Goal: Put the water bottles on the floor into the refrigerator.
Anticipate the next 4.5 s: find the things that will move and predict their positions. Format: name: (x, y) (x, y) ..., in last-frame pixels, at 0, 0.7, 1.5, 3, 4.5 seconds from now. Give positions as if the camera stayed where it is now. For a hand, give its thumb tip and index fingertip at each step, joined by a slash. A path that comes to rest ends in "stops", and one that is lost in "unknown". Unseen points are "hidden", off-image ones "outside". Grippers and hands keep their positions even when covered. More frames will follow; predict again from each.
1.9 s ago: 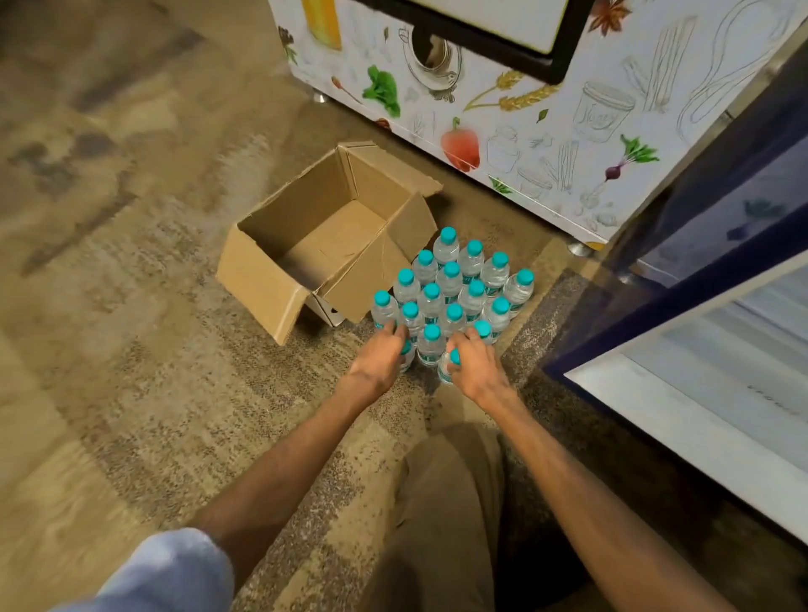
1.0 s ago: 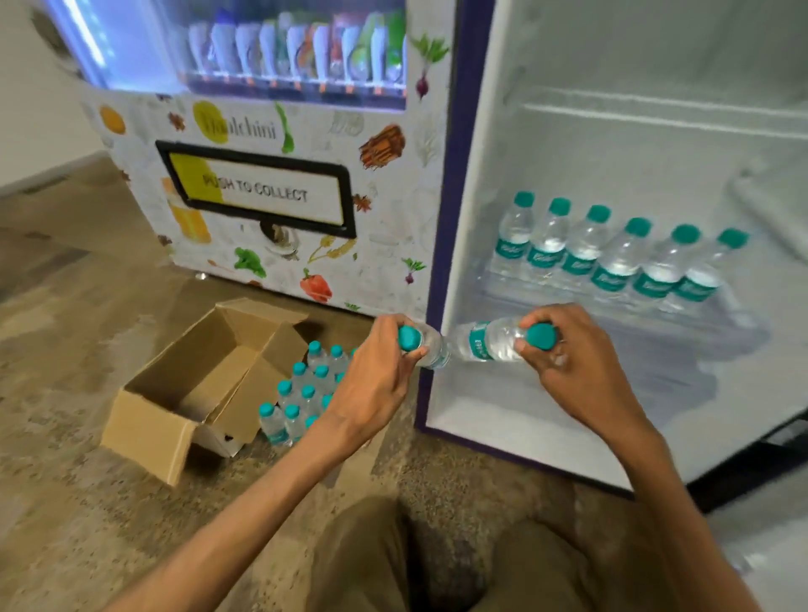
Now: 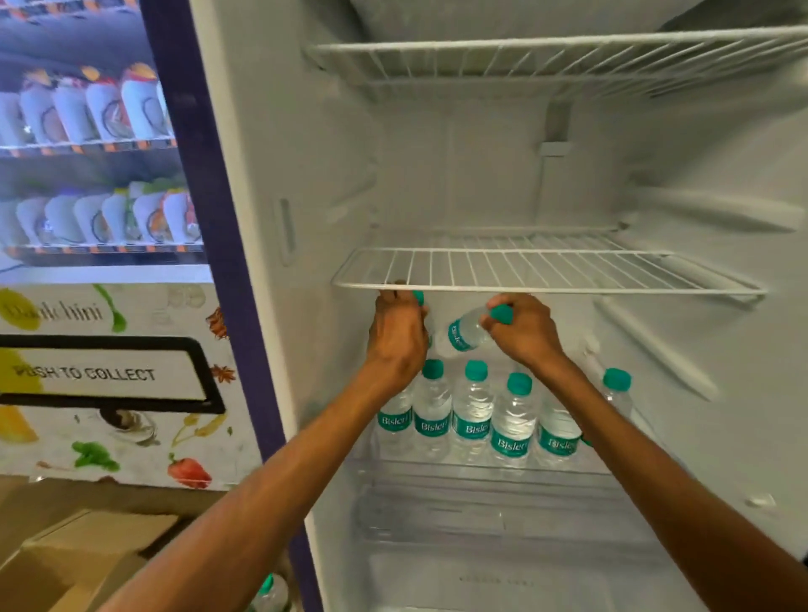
teal-capped water bottle: (420, 321) (410, 345) hidden hidden (406, 323)
teal-capped water bottle: (472, 329) (437, 336) (438, 343) stops
teal-capped water bottle: hidden hidden hidden outside (524, 542)
left hand: (410, 309)/(413, 303) (418, 316)/(403, 296) (398, 333)/(405, 304) outside outside/(297, 584)
right hand: (484, 315)/(486, 305) (436, 319)/(431, 305) (425, 332)/(421, 320) outside (557, 566)/(590, 527)

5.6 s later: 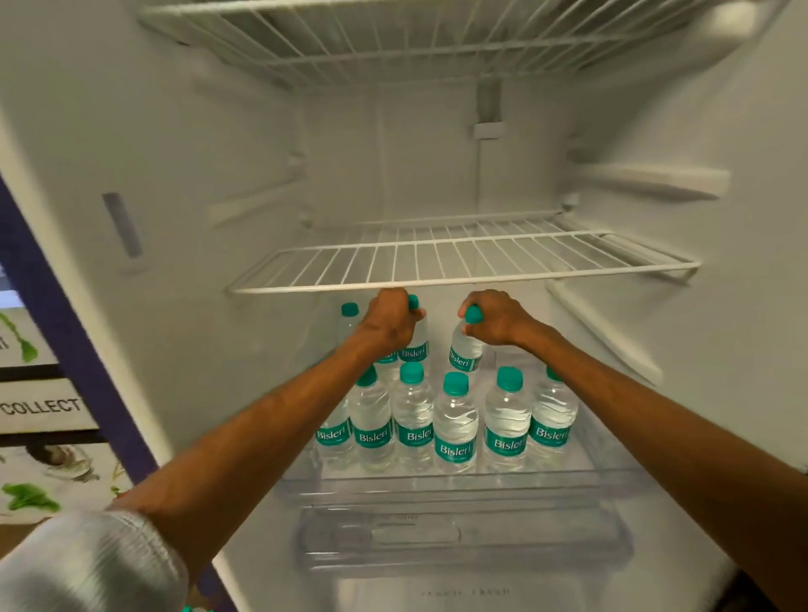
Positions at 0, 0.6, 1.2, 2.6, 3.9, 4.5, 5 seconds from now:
teal-capped water bottle: (466, 343) (446, 337) stops
teal-capped water bottle: hidden hidden hidden outside outside (313, 515) (463, 322)
teal-capped water bottle: hidden hidden hidden outside outside (601, 420) (565, 326)
left hand: (419, 307)/(405, 305) (423, 314)/(410, 307) (384, 325)/(385, 308) outside outside (286, 565)/(262, 517) (464, 317)/(458, 296)
right hand: (462, 329)/(462, 313) (445, 321)/(436, 295) (390, 337)/(383, 330) outside outside (673, 466)/(729, 416) (589, 320)/(601, 303)

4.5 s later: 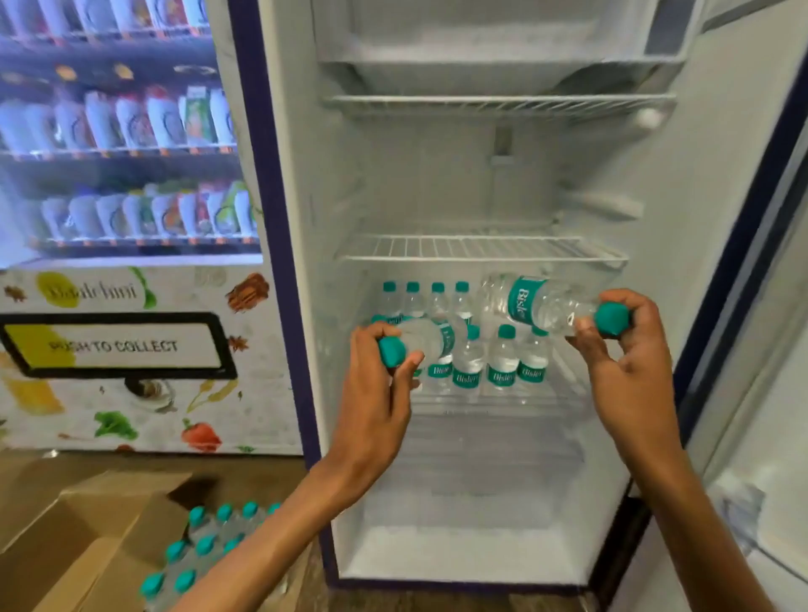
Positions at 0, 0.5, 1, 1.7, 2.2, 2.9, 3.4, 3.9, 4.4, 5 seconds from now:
teal-capped water bottle: (420, 342) (482, 282) (491, 302) (491, 313) (479, 300) stops
teal-capped water bottle: (549, 305) (546, 296) (512, 304) (511, 313) (505, 302) stops
teal-capped water bottle: (209, 592) (209, 592) (209, 592) (209, 592) (209, 592) (209, 592) (209, 592) (216, 598) (231, 588) (292, 465)
teal-capped water bottle: (251, 562) (251, 562) (251, 562) (251, 562) (251, 562) (251, 562) (251, 562) (248, 572) (270, 575) (366, 445)
left hand: (415, 352)/(405, 334) (483, 278)/(480, 265) (491, 288)/(490, 278) (494, 292)/(493, 280) (473, 283)/(480, 273) (263, 421)/(262, 415) (197, 572)/(194, 548) (200, 603)/(218, 567) (232, 565)/(223, 561) (287, 444)/(276, 443)
right hand: (575, 320)/(594, 297) (562, 292)/(570, 282) (517, 291)/(519, 281) (515, 299)/(508, 278) (488, 284)/(476, 276) (270, 439)/(270, 437) (239, 551)/(243, 528) (255, 574)/(255, 552) (267, 554)/(285, 535) (374, 415)/(393, 411)

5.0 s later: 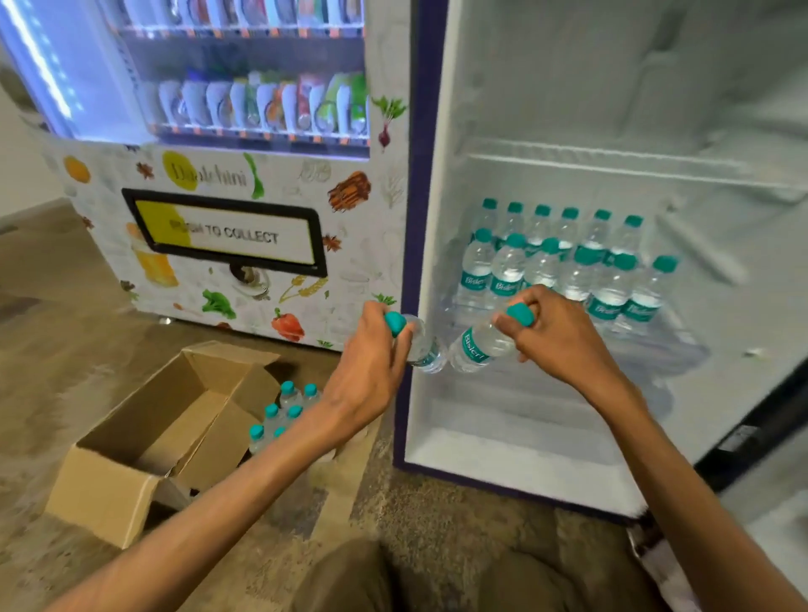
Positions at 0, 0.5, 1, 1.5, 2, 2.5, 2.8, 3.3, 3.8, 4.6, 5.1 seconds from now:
teal-capped water bottle: (419, 343) (531, 184) (510, 195) (486, 234) (493, 233) (492, 224) stops
teal-capped water bottle: (486, 339) (614, 214) (571, 208) (521, 230) stops
teal-capped water bottle: hidden hidden hidden hidden hidden hidden hidden hidden (292, 444) (322, 417) (380, 350)
teal-capped water bottle: (312, 417) (312, 417) (312, 417) (312, 417) (312, 417) (312, 417) (312, 417) (312, 417) (316, 429) (351, 409) (439, 333)
left hand: (413, 325)/(400, 323) (518, 177)/(508, 184) (510, 179)/(502, 182) (498, 206)/(480, 199) (497, 212)/(487, 210) (499, 214)/(514, 200) (441, 277)/(451, 268) (285, 407)/(299, 396) (285, 447)/(295, 418) (325, 411)/(319, 401) (378, 348)/(372, 337)
right hand: (493, 315)/(511, 315) (652, 211)/(652, 218) (578, 190)/(588, 198) (515, 218)/(523, 210) (517, 224)/(522, 199) (508, 223)/(501, 218) (442, 294)/(433, 287) (327, 396)/(324, 387) (321, 432)/(313, 406) (353, 411)/(351, 399) (453, 330)/(465, 319)

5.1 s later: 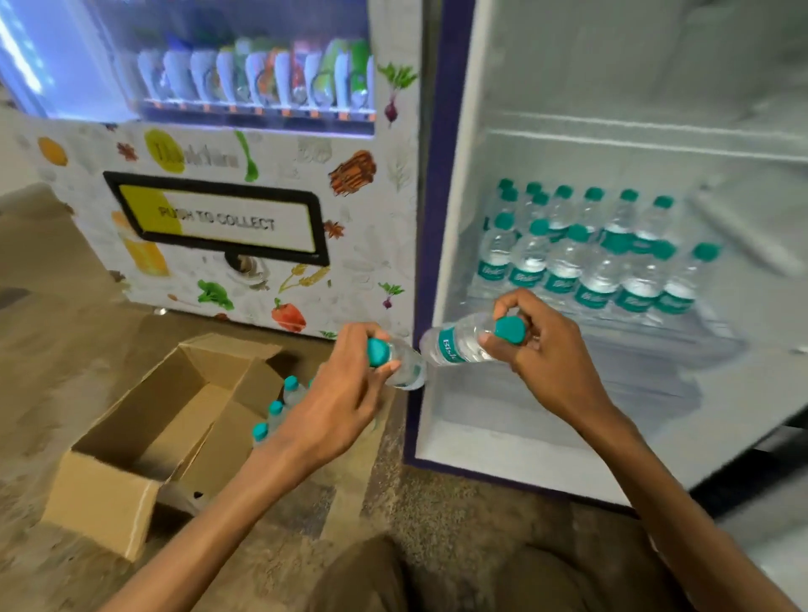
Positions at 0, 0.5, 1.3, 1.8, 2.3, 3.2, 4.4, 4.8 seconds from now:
teal-capped water bottle: (399, 362) (600, 195) (585, 196) (572, 225) (569, 216) stops
teal-capped water bottle: (465, 341) (702, 187) (625, 224) (599, 232) (603, 225) stops
teal-capped water bottle: (261, 435) (261, 435) (261, 435) (261, 435) (261, 435) (261, 435) (281, 445) (321, 426)
teal-capped water bottle: hidden hidden hidden hidden hidden hidden (309, 431) (354, 422)
left hand: (398, 360)/(390, 348) (583, 199)/(579, 180) (590, 182)/(579, 173) (583, 209)/(574, 198) (593, 185)/(592, 168) (329, 372)/(330, 366) (281, 436)/(276, 425) (324, 409)/(314, 403)
right hand: (480, 337)/(495, 325) (747, 195)/(767, 196) (629, 212)/(631, 198) (603, 217)/(597, 198) (613, 203)/(611, 184) (355, 370)/(349, 371) (309, 423)/(307, 404) (344, 410)/(343, 394)

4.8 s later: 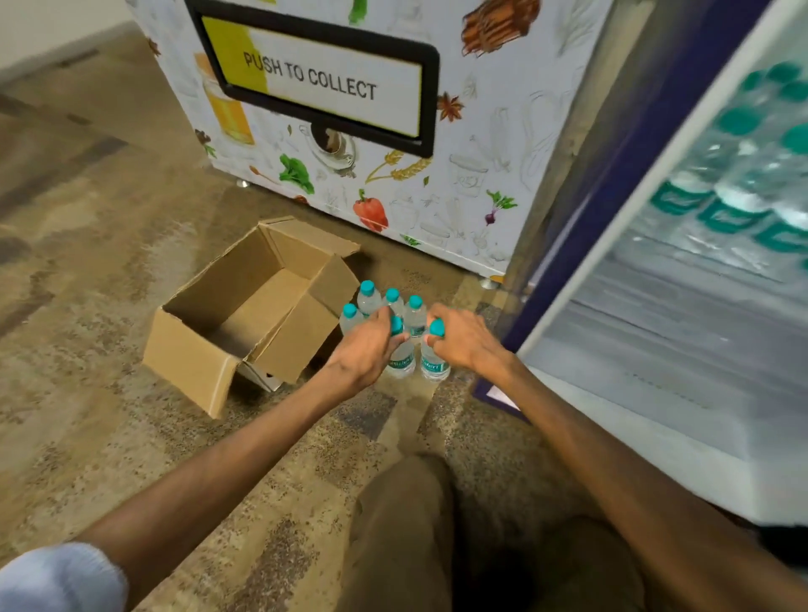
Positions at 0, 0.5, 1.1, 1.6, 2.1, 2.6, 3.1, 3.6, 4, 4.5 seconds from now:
teal-capped water bottle: (400, 350) (655, 378) hidden outside outside outside outside outside hidden hidden
teal-capped water bottle: (434, 351) (639, 359) outside outside outside outside outside outside hidden hidden
left hand: (406, 331)/(394, 321) (588, 316)/(565, 292) outside outside outside outside outside (677, 210)/(695, 191) (418, 261)/(419, 254) (333, 327)/(333, 311)
right hand: (427, 337)/(427, 319) (681, 323)/(683, 312) outside outside outside outside outside (664, 219)/(655, 234) (443, 281)/(445, 275) (410, 318)/(414, 302)

